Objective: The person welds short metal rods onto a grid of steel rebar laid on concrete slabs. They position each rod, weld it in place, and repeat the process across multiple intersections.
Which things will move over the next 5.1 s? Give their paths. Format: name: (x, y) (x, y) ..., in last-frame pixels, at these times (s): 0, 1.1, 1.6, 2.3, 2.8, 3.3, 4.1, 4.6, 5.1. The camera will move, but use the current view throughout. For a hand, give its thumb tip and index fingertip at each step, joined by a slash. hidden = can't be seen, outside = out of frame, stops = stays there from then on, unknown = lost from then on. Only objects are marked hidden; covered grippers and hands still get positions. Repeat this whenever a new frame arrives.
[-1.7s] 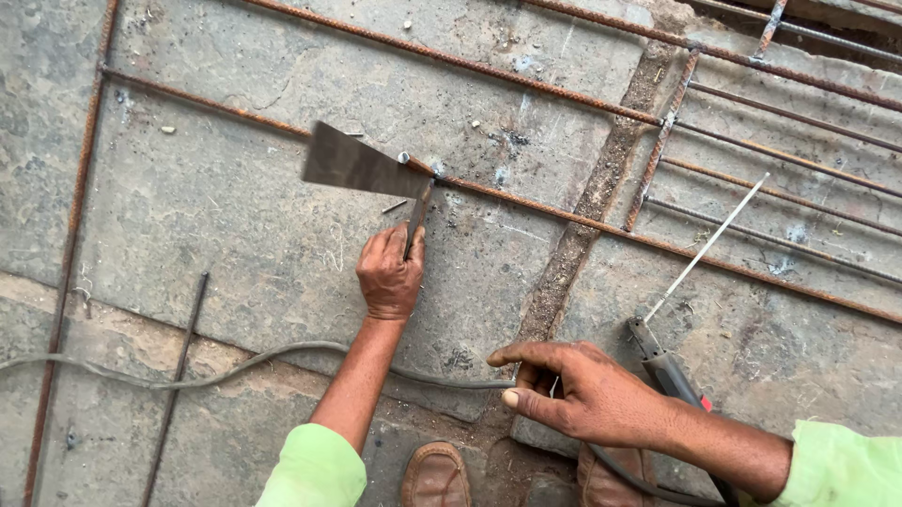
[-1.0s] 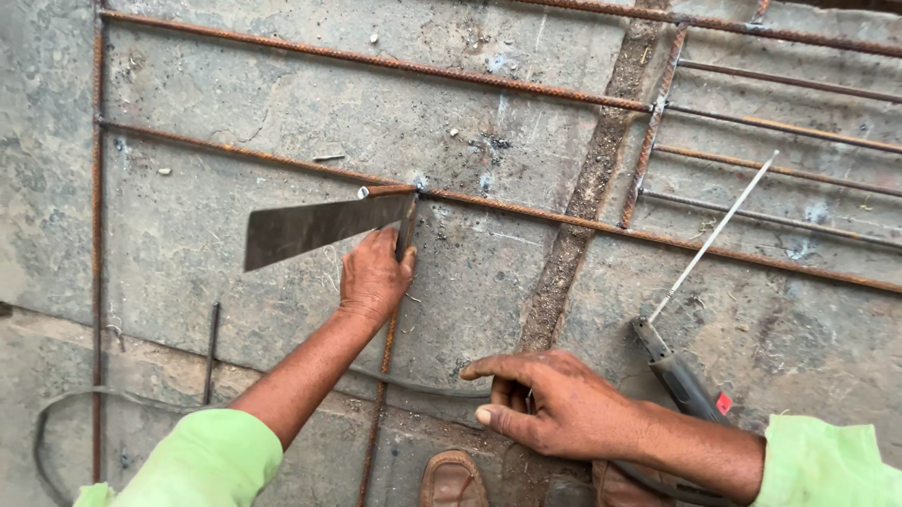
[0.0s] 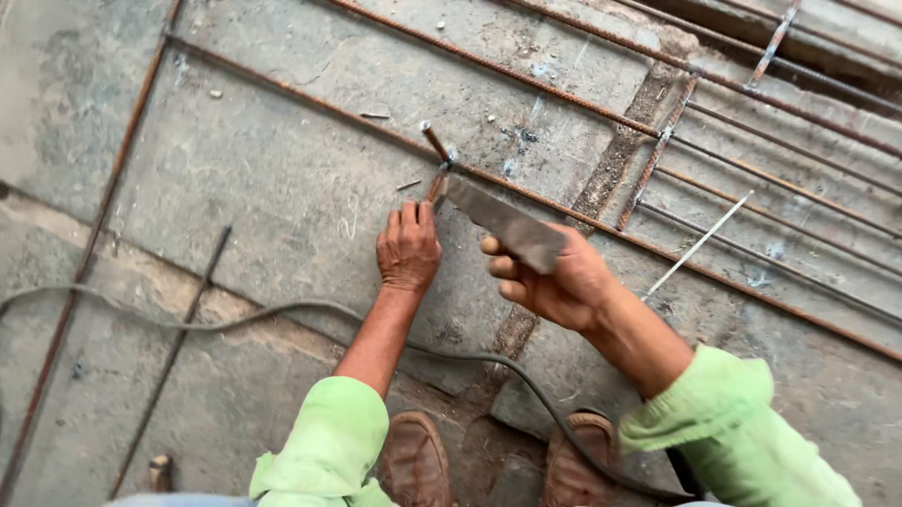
steel try square: (490, 215) (520, 233) (543, 299) (471, 222) (356, 178) (381, 125) (379, 130) (381, 133) (373, 135)
left hand: (425, 217)/(423, 210) (450, 139)/(445, 142) (438, 134)/(448, 123) (478, 210)/(458, 187) (418, 207)/(408, 202) (420, 213)/(412, 207) stops
right hand: (518, 199)/(471, 205) (597, 262)/(567, 217) (606, 296)/(562, 255) (508, 241)/(455, 254) (468, 379)/(440, 333) (462, 374)/(436, 335) (485, 168)/(486, 123) (499, 166)/(502, 127) (501, 181)/(503, 145)

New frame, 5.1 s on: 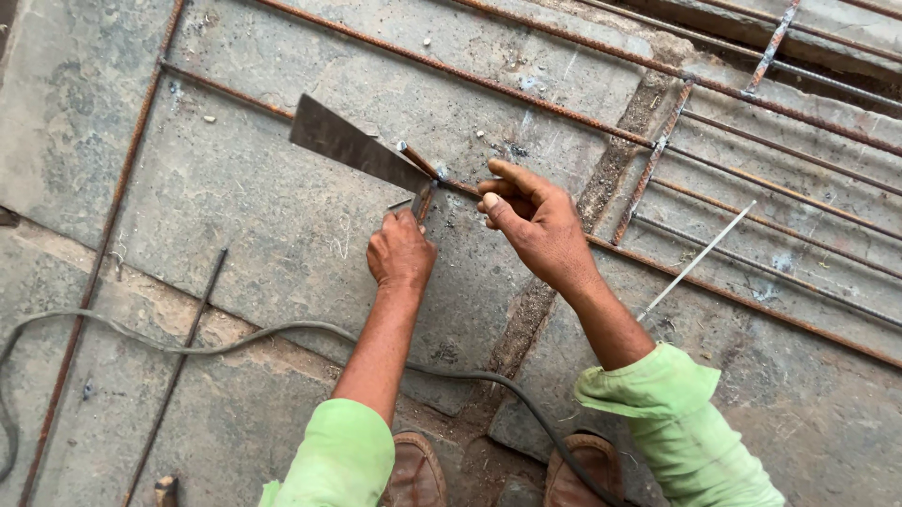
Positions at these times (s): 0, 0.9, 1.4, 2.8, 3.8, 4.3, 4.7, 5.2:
steel try square: (366, 152) (368, 155) (370, 150) (448, 103) (502, 118) (516, 85) (505, 86) (385, 99)
left hand: (418, 231)/(408, 221) (419, 230)/(408, 223) (421, 230)/(414, 225) (383, 151)/(405, 159) (429, 136)/(432, 139) (433, 136)/(435, 133) (427, 134)/(429, 134) (355, 152)/(360, 152)
right hand: (489, 199)/(492, 161) (465, 206)/(464, 155) (448, 199)/(409, 133) (472, 216)/(437, 129) (482, 212)/(449, 124) (482, 208)/(453, 124) (472, 208)/(436, 128) (647, 384)/(688, 317)

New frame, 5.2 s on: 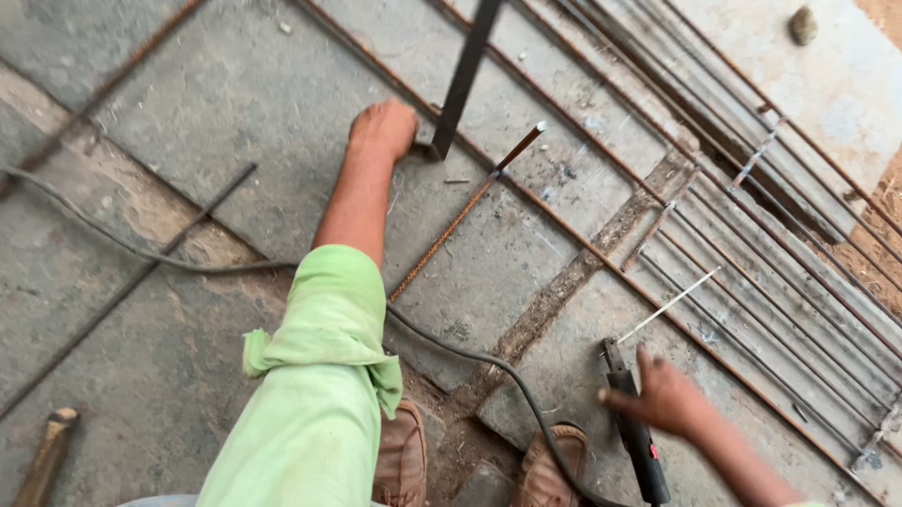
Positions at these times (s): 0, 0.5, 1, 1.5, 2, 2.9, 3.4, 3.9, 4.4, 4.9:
steel try square: (459, 87) (492, 38) stops
welding electrode holder with cable: (631, 422) (675, 354) (596, 302) (595, 288) (588, 288) (587, 292) (584, 288) stops
left hand: (404, 122)/(404, 125) (533, 126)/(515, 125) (526, 110)/(525, 113) (529, 117)/(529, 124) (517, 126)/(522, 129) (517, 131)/(524, 132) (517, 127)/(519, 129) stops
right hand: (606, 397)/(641, 350) (648, 363)/(660, 307) (571, 319)/(603, 288) (567, 313)/(597, 273) (568, 304)/(595, 276) (572, 310)/(598, 276) (568, 312)/(595, 267) stops

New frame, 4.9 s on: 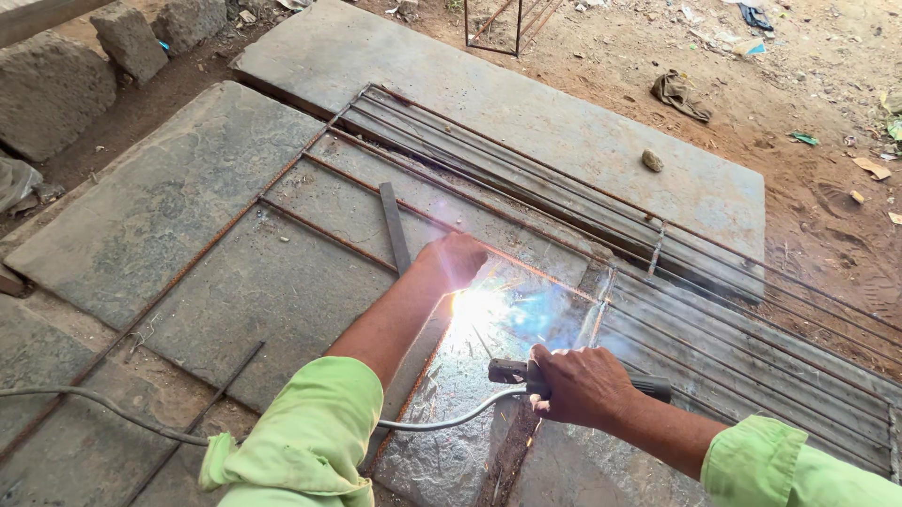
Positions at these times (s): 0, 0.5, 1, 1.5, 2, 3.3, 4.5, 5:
welding electrode holder with cable: (537, 376) (525, 375) (541, 409) outside outside hidden (54, 297) (387, 263)
left hand: (464, 268)/(469, 271) (496, 179)/(475, 119) (491, 452)/(477, 451) outside unknown
right hand: (537, 405)/(549, 366) (521, 411)/(529, 362) (530, 438)/(538, 402) outside/(550, 495) unknown

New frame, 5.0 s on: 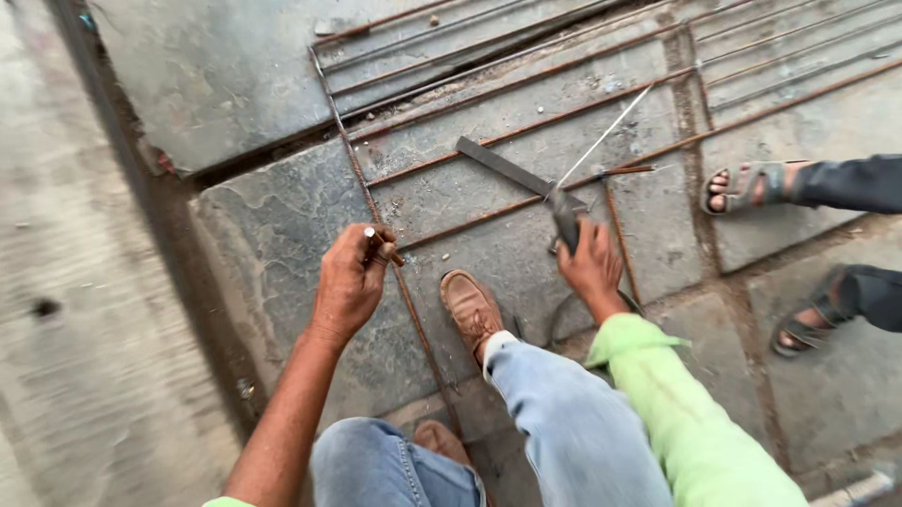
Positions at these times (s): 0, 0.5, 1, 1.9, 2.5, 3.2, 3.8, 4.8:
welding electrode holder with cable: (567, 218) (589, 166) (590, 166) (553, 262) (549, 290) (538, 307) (527, 313) (480, 331)
left hand: (391, 244)/(388, 236) (386, 244)/(386, 240) (375, 238)/(371, 231) (378, 252)/(390, 242) (379, 256)/(391, 245) (383, 254)/(394, 245) (383, 256)/(393, 246) (376, 261)/(395, 245)
right hand: (554, 240)/(577, 211) (569, 180)/(598, 149) (571, 189)/(596, 160) (533, 296)/(541, 271) (510, 340)/(536, 278) (508, 354)/(528, 281) (523, 365)/(512, 290) (488, 358)/(459, 313)

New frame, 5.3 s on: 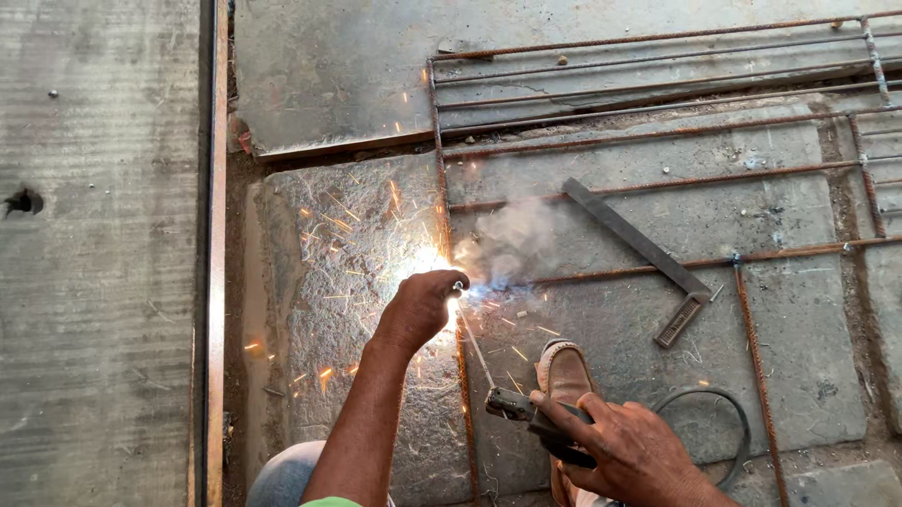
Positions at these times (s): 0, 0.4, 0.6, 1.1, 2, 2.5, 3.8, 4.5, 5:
steel try square: (643, 245) (643, 245) (643, 245) (643, 245) (643, 245) (634, 240) (489, 292) (488, 286) (482, 287)
welding electrode holder with cable: (552, 422) (557, 425) (559, 424) (643, 394) (617, 389) (591, 367) stops
left hand: (443, 287)/(467, 284) (451, 290)/(466, 284) (450, 291)/(466, 283) (453, 298)/(461, 283) (465, 292)/(466, 282) stops
right hand: (564, 467)/(536, 388) (560, 461)/(532, 386) (566, 464)/(536, 394) (618, 434)/(637, 366) (639, 412)/(698, 409) (658, 308)/(717, 297) (503, 292)/(489, 282) (507, 291)/(486, 278) (503, 293)/(482, 274)

